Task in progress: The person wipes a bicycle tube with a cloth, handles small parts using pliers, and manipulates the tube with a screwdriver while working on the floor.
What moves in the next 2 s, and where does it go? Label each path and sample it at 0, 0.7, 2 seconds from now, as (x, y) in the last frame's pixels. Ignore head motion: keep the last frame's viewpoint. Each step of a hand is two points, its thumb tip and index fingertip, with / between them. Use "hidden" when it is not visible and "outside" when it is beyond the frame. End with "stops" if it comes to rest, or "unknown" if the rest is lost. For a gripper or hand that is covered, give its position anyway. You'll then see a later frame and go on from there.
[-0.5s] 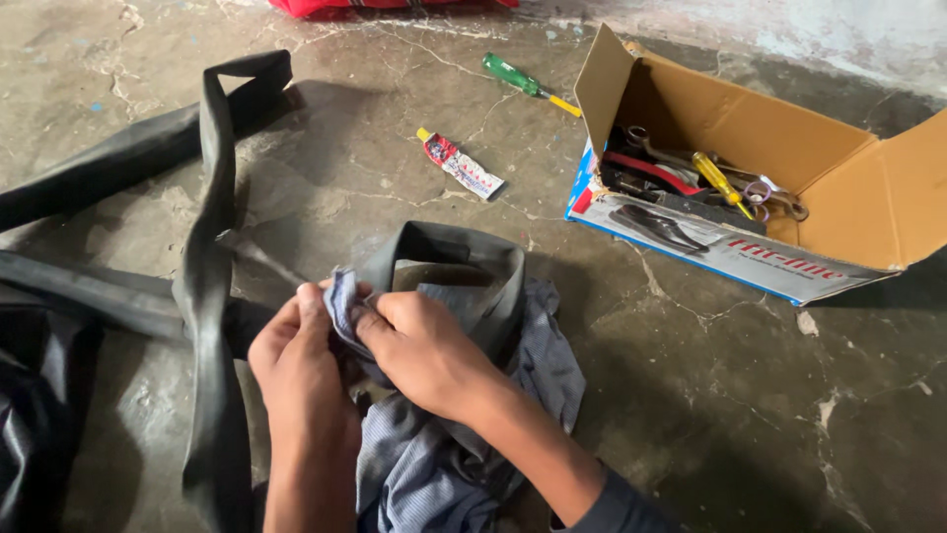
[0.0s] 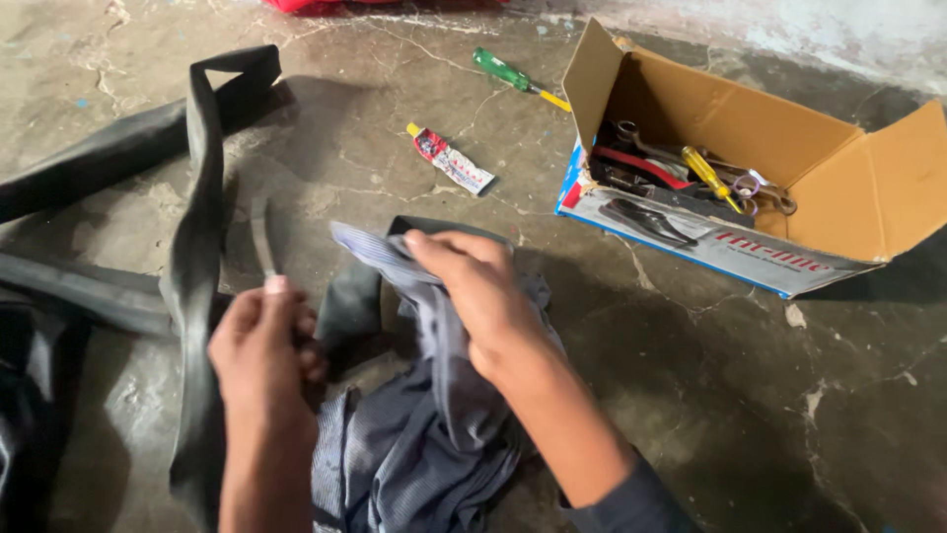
blue-grey striped cloth: (436, 400) (458, 424) (466, 420)
flat metal lever tool: (269, 264) (348, 331) (370, 340)
left hand: (266, 280)/(288, 296) (344, 338)/(353, 367) (357, 370)/(380, 323)
right hand: (414, 239)/(400, 254) (341, 294)/(347, 309) (374, 277)/(387, 261)

